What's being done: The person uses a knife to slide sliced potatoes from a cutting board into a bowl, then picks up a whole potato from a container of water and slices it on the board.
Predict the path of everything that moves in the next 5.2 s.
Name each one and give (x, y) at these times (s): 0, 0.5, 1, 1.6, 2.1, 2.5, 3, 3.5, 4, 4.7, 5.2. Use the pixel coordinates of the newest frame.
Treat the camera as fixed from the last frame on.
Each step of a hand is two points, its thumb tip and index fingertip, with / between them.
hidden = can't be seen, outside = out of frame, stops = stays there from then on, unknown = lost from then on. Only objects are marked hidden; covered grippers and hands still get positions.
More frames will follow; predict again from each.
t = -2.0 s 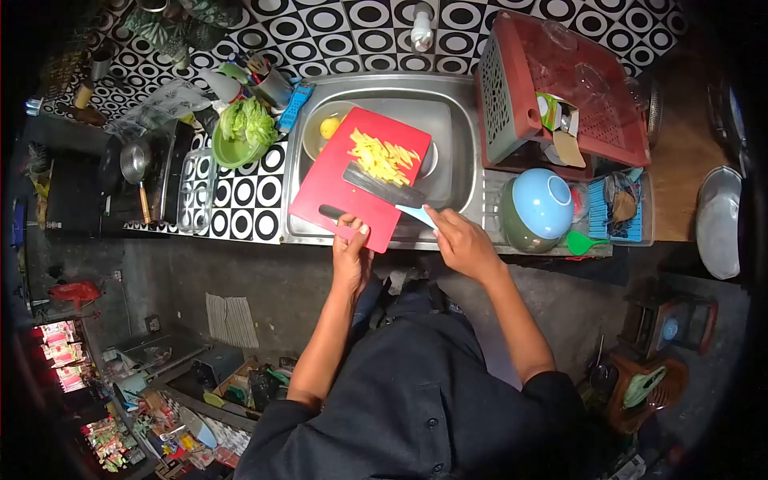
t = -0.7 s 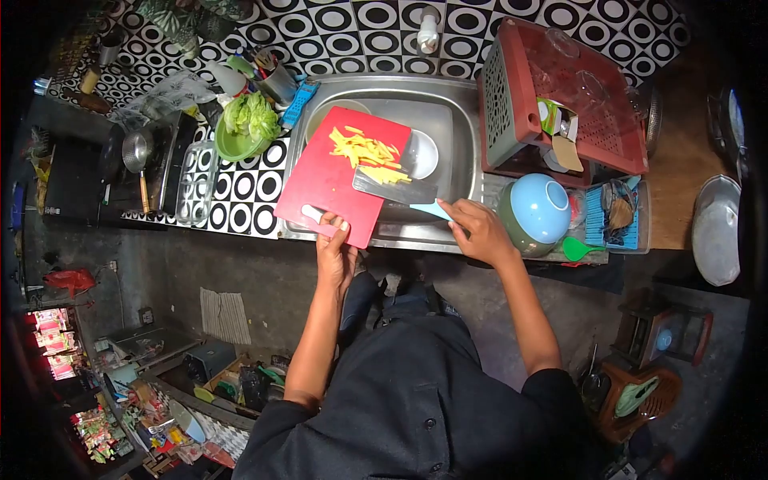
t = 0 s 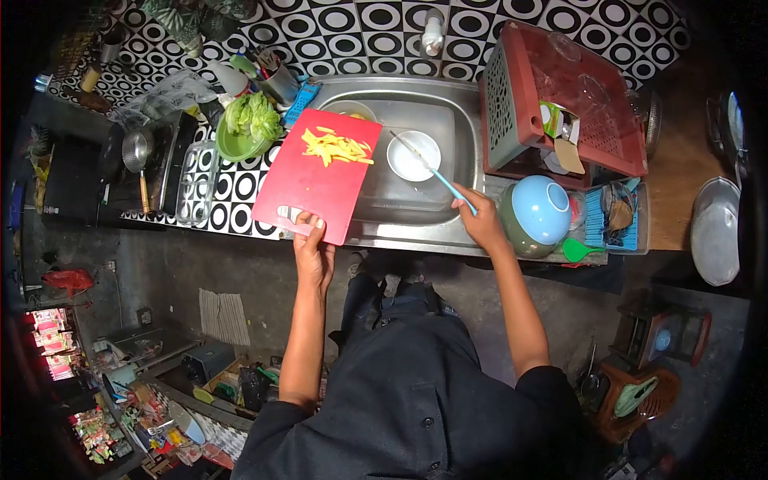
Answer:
red cutting board: (318, 175) (334, 171) (339, 170) (342, 171) (352, 169) (354, 167) (357, 164) (358, 155) (358, 149) (354, 147) (348, 151)
knife with light blue handle: (433, 170) (445, 176) (444, 181) (445, 185) (452, 195) (451, 194) (454, 206) (455, 213) (468, 216) (414, 203) (407, 201)
pile of sliced potato strips: (336, 146) (354, 143) (361, 141) (364, 141) (374, 141) (378, 138) (381, 136) (383, 129) (384, 125) (382, 127) (375, 132)
left hand: (322, 222)/(313, 209) (333, 219)/(324, 207) (338, 218)/(327, 206) (340, 220)/(329, 206) (349, 220)/(339, 203) (350, 216)/(342, 200) (350, 213)/(341, 197) (347, 203)/(340, 188) (344, 195)/(338, 181) (339, 193)/(335, 178) (336, 202)/(332, 186)
right hand: (460, 201)/(453, 181) (468, 194)/(455, 188) (466, 203)/(452, 200) (464, 209)/(451, 204) (471, 221)/(458, 212) (471, 218)/(458, 210) (474, 230)/(461, 224) (475, 240)/(463, 231) (481, 251)/(476, 235) (439, 253)/(435, 224) (428, 252)/(427, 222)

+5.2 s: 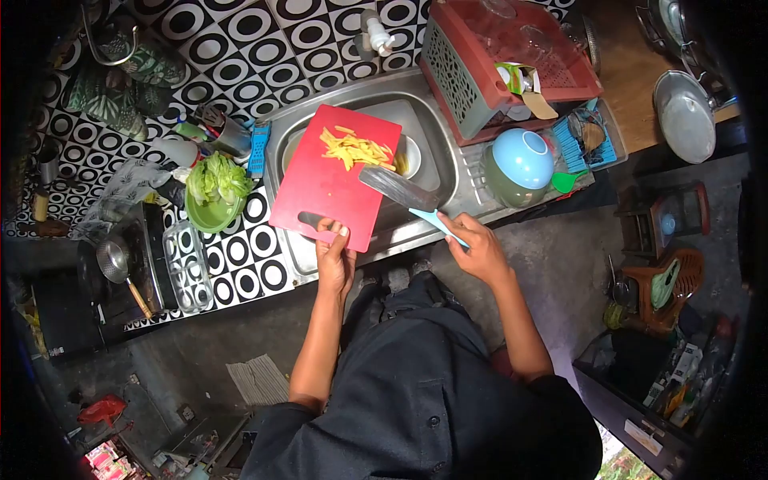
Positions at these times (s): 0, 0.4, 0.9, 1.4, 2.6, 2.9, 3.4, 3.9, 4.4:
red cutting board: (336, 176) (338, 184) (342, 194) (345, 194) (348, 194) (347, 196) (349, 197) stops
knife with light blue handle: (413, 202) (419, 200) (428, 192) (439, 181) (440, 184) (447, 185) (442, 190) (433, 191) (439, 185)
pile of sliced potato strips: (356, 149) (357, 155) (357, 161) (357, 161) (361, 159) (361, 161) stops
left hand: (346, 230)/(334, 216) (352, 237)/(341, 225) (360, 243)/(347, 233) (368, 239)/(352, 231) (372, 240)/(357, 234) (369, 242)/(354, 234) (372, 242)/(358, 234) (374, 247)/(359, 237) (373, 250)/(359, 240)
right hand: (451, 239)/(440, 213) (454, 234)/(443, 209) (464, 219)/(452, 198) (475, 207)/(463, 188) (477, 206)/(465, 189) (482, 206)/(470, 189) (482, 211)/(468, 194) (473, 213)/(459, 195) (474, 208)/(463, 189)

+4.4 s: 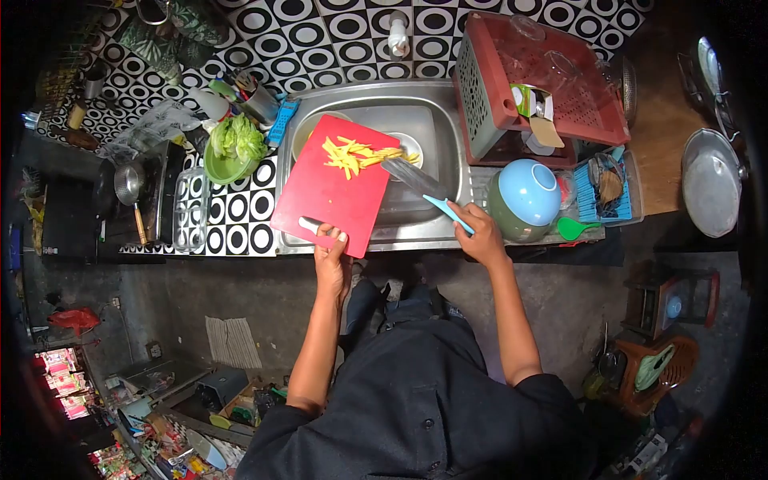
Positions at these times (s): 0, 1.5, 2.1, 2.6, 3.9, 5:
knife with light blue handle: (427, 192) (434, 191) (409, 196) (422, 200) (431, 196) (432, 194)
pile of sliced potato strips: (356, 155) (355, 148) (360, 146) (361, 147) (366, 155) (377, 153)
right hand: (458, 224)/(450, 202) (467, 222)/(457, 202) (445, 228)/(434, 205) (457, 230)/(446, 209) (464, 227)/(454, 207) (463, 223)/(454, 204)

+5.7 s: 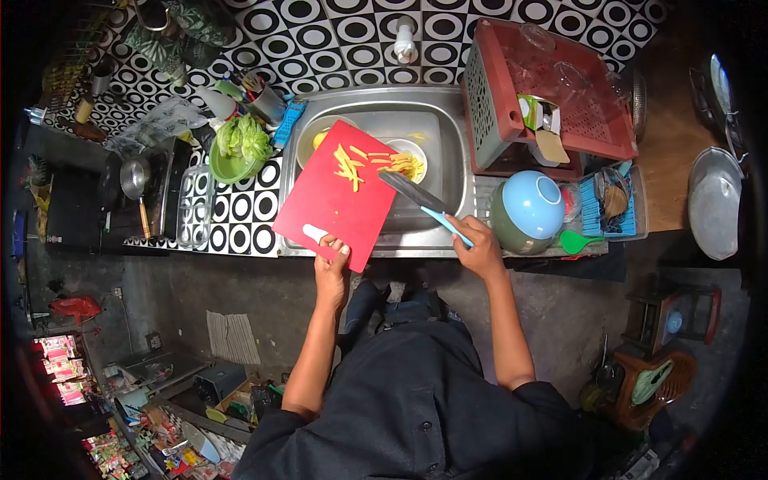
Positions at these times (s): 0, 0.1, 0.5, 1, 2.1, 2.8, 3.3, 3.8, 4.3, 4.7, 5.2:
red cutting board: (340, 194) (338, 198) (336, 196) (336, 198) (332, 179) (324, 179) (318, 180) (333, 176) (337, 183) (333, 188) (330, 192)
knife with light blue handle: (426, 204) (427, 204) (433, 202) (429, 198) (371, 215) (397, 212) (415, 206) (363, 205) (365, 206) (373, 213) (394, 212)
pile of sliced potato strips: (382, 163) (381, 165) (381, 163) (382, 164) (374, 157) (376, 160) (375, 158) (368, 151) (372, 157) (376, 162) (382, 164)
left hand: (347, 248)/(339, 235) (346, 249)/(338, 235) (343, 249)/(334, 236) (344, 251)/(336, 239) (329, 229)/(327, 216) (316, 228)/(315, 216) (311, 230)/(309, 216) (328, 226)/(327, 213) (334, 234)/(329, 222) (332, 239)/(327, 227) (333, 244)/(328, 230)
right hand: (457, 236)/(449, 216) (457, 235)/(449, 215) (463, 234)/(455, 215) (455, 230)/(448, 211) (399, 256)/(393, 233) (412, 253)/(411, 231) (429, 246)/(430, 225) (387, 251)/(383, 226) (382, 250)/(380, 226) (391, 256)/(388, 233) (412, 252)/(410, 231)

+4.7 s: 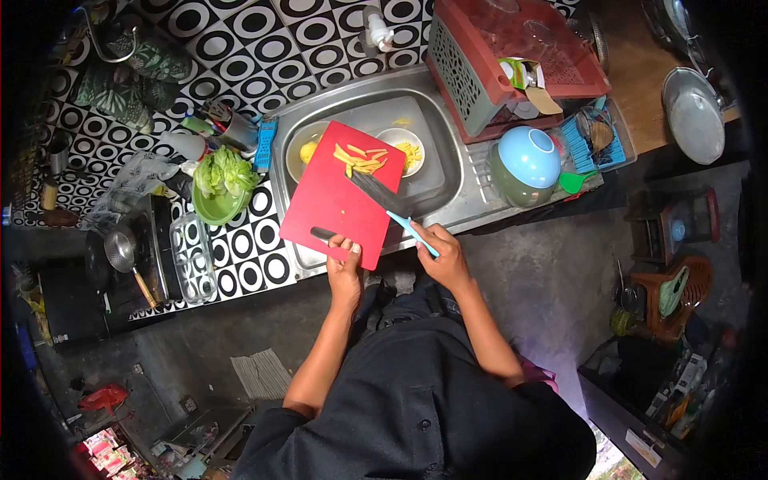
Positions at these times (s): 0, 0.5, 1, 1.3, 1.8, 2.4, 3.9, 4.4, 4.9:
red cutting board: (343, 194) (341, 199) (341, 206) (342, 209) (343, 211) (350, 203) (347, 211) (336, 214) (277, 221)
knife with light blue handle: (391, 208) (410, 201) (427, 188) (430, 176) (439, 190) (455, 205) (386, 195) (401, 188) (378, 188)
pile of sliced potato strips: (374, 157) (380, 158) (398, 154) stops
left hand: (358, 246)/(348, 235) (361, 250)/(350, 239) (365, 258)/(353, 246) (367, 261)/(355, 249) (371, 261)/(357, 250) (376, 252)/(361, 242) (363, 261)/(357, 249) (345, 264)/(339, 250) (280, 284)/(274, 270)
right hand: (420, 244)/(413, 222) (439, 235)/(432, 214) (454, 217)/(446, 198) (462, 199)/(453, 187) (472, 205)/(459, 200) (485, 220)/(472, 215) (413, 232)/(408, 210) (422, 225)/(419, 204) (400, 227)/(398, 203)

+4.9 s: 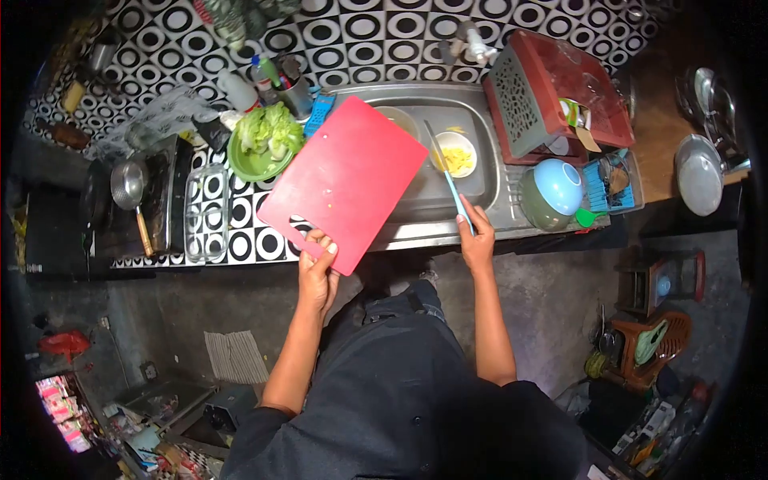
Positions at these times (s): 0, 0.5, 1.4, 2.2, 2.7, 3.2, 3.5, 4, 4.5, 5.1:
red cutting board: (343, 184) (278, 253) (285, 221) (292, 213) stops
knife with light blue handle: (449, 176) (315, 216) (301, 215) (311, 211) stops
left hand: (334, 247)/(329, 232) (289, 295)/(281, 287) (294, 271)/(290, 274) (445, 190)/(440, 180) (446, 154)/(436, 137) (443, 157)/(430, 141) (444, 156)/(430, 141) (445, 154)/(433, 140) (445, 155)/(437, 141) (441, 153)/(440, 139)
right hand: (458, 217)/(461, 195) (351, 247)/(342, 226) (330, 235)/(326, 216) (475, 138)/(476, 128) (457, 141)/(456, 128) (456, 141)/(455, 131) (456, 138)/(455, 130) (460, 129)/(460, 125) (463, 137)/(460, 129) (456, 140)/(456, 133)

